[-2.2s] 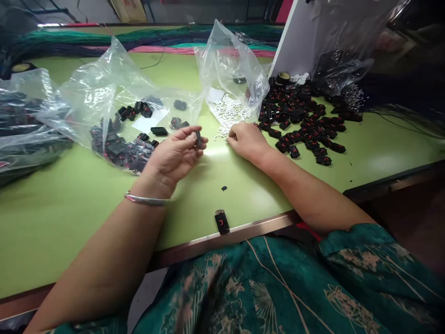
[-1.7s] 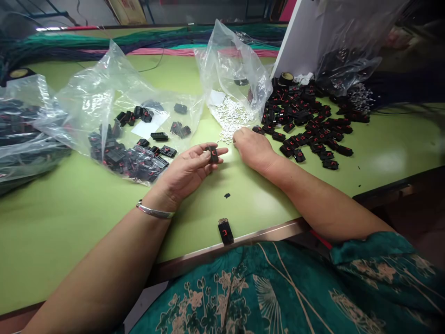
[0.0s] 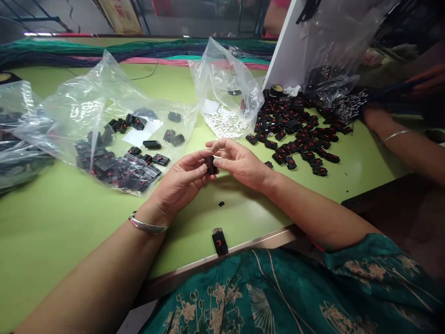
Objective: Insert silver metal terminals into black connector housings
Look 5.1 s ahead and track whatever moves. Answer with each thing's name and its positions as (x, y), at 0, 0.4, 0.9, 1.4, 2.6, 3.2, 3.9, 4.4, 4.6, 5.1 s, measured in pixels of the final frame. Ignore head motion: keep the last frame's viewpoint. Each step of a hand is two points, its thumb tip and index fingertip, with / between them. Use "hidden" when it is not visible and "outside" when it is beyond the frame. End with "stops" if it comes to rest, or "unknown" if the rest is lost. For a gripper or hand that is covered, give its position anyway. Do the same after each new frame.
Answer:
black connector housing with red clip: (211, 165) (201, 157) (202, 158) (207, 160) (208, 161) stops
left hand: (211, 168)/(211, 152) (202, 158)/(198, 143) (205, 160)/(203, 147) (210, 164)/(207, 150) (210, 162)/(207, 151) (212, 164)/(205, 153) (214, 164)/(207, 154) (216, 168)/(210, 157) (218, 169)/(211, 158) (214, 167)/(208, 155)
right hand: (211, 161)/(213, 153) (231, 145)/(229, 148) (224, 147)/(221, 149) (215, 158)/(212, 161) (211, 153)/(215, 157) (212, 160)/(216, 164) (211, 161)/(214, 162) (215, 166)/(218, 165) stops

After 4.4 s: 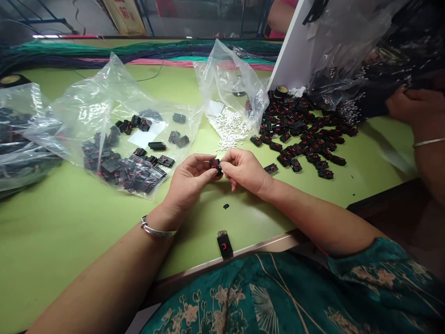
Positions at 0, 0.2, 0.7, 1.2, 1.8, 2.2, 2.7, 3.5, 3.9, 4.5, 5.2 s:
black connector housing with red clip: (217, 167) (216, 167) (216, 165) (215, 164) (215, 165) (215, 165) (215, 165) (217, 166) (217, 166) (224, 186) (227, 206)
black connector housing with red clip: (165, 161) (165, 161) (165, 161) (165, 161) (165, 161) (165, 161) (165, 161) (165, 161) (165, 161) (171, 153) (178, 142)
left hand: (222, 170)/(215, 159) (223, 171)/(217, 160) (220, 169)/(213, 157) (220, 166)/(213, 156) (223, 169)/(216, 158) (218, 168)/(213, 156) (221, 167)/(214, 157) (222, 170)/(216, 158) (223, 172)/(216, 161) (188, 157)/(187, 152) (184, 148)/(182, 144)
right hand: (220, 168)/(224, 168) (220, 169)/(224, 168) (218, 166)/(222, 167) (219, 164)/(221, 166) (222, 165)/(225, 167) (219, 165)/(221, 166) (219, 166)/(222, 167) (221, 166)/(225, 168) (221, 169)/(225, 168) (219, 183)/(228, 187) (243, 143)/(240, 146)

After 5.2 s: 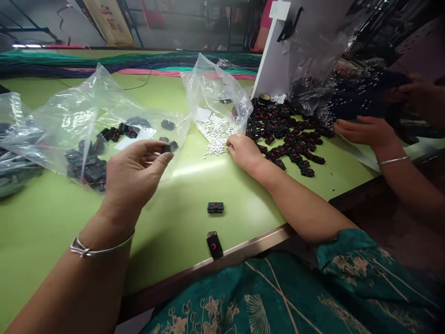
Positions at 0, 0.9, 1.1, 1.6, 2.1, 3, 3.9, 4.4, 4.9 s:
black connector housing with red clip: (165, 148) (199, 168) (203, 167) (201, 167) (201, 170) (200, 170) (187, 163) (195, 165) (196, 167)
left hand: (172, 153)/(169, 150) (195, 166)/(198, 159) (200, 171)/(203, 158) (200, 169)/(200, 160) (205, 173)/(205, 158) (206, 172)/(203, 161) (194, 162)/(189, 154) (199, 166)/(198, 155) (200, 168)/(200, 156)
right hand: (230, 147)/(228, 150) (223, 153)/(223, 157) (211, 158)/(214, 160) (207, 159)/(209, 163) (203, 164)/(204, 168) (204, 169)/(205, 160) (208, 158)/(207, 160) (207, 160)/(204, 161) (203, 163)/(201, 164)

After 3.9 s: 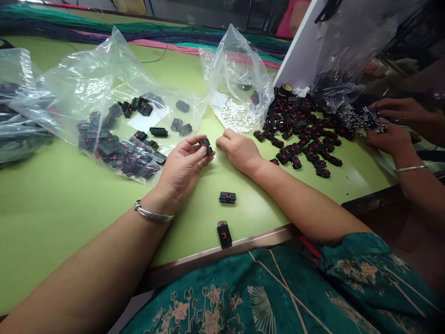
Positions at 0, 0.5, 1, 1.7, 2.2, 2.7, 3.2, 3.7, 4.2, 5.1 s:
black connector housing with red clip: (206, 147) (214, 150) (215, 152) (216, 154) (218, 153) (218, 152) (216, 152) (221, 155) stops
left hand: (211, 147)/(206, 138) (217, 152)/(215, 141) (218, 153)/(218, 141) (219, 154)/(216, 143) (221, 156)/(217, 145) (221, 156)/(217, 146) (223, 156)/(216, 146) (225, 159)/(219, 148) (224, 156)/(219, 144) (225, 158)/(219, 144)
right hand: (222, 145)/(219, 148) (224, 146)/(221, 147) (220, 149)/(218, 150) (221, 150)/(221, 153) (218, 152)/(221, 153) (219, 153)/(222, 154) (221, 154)/(223, 155) stops

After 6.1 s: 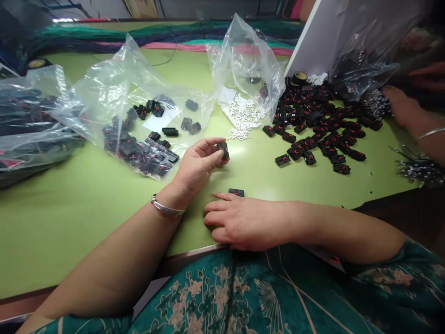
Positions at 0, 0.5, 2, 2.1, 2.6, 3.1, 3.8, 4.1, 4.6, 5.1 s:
black connector housing with red clip: (223, 150) (225, 176) stops
black connector housing with red clip: (210, 223) (233, 199) (247, 204) stops
black connector housing with red clip: (170, 132) (170, 132) (219, 150) (217, 148) (222, 149) (224, 150) (226, 154) (215, 141) (221, 147) (223, 150)
left hand: (229, 153)/(226, 141) (215, 160)/(223, 157) (222, 149)/(220, 139) (222, 149)/(220, 135) (221, 146)/(224, 144) (226, 150)/(227, 144) (228, 154)/(228, 144) (219, 140)/(216, 133) (225, 147)/(223, 140) (227, 150)/(227, 142)
right hand: (227, 245)/(229, 242) (242, 211)/(240, 217) (239, 143)/(240, 147) (237, 143)/(240, 148) (230, 151)/(233, 156) (229, 150)/(232, 155) (224, 155)/(234, 152) (255, 120)/(259, 128) (244, 137)/(249, 142) (237, 139)/(238, 143)

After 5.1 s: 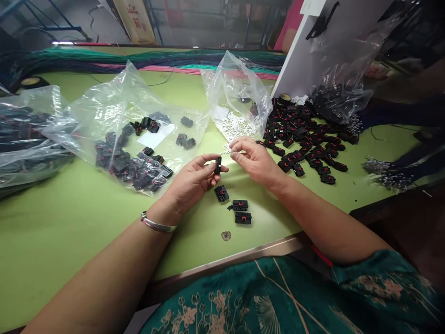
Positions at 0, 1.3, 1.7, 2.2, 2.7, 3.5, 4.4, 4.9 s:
left hand: (221, 165)/(221, 157) (222, 166)/(221, 159) (221, 167)/(220, 157) (223, 167)/(222, 156) (225, 166)/(222, 157) (229, 169)/(227, 160) stops
right hand: (230, 154)/(232, 158) (221, 162)/(224, 164) (221, 163)/(219, 159) (224, 165)/(224, 168) (224, 166)/(228, 169) (227, 167)/(233, 170) stops

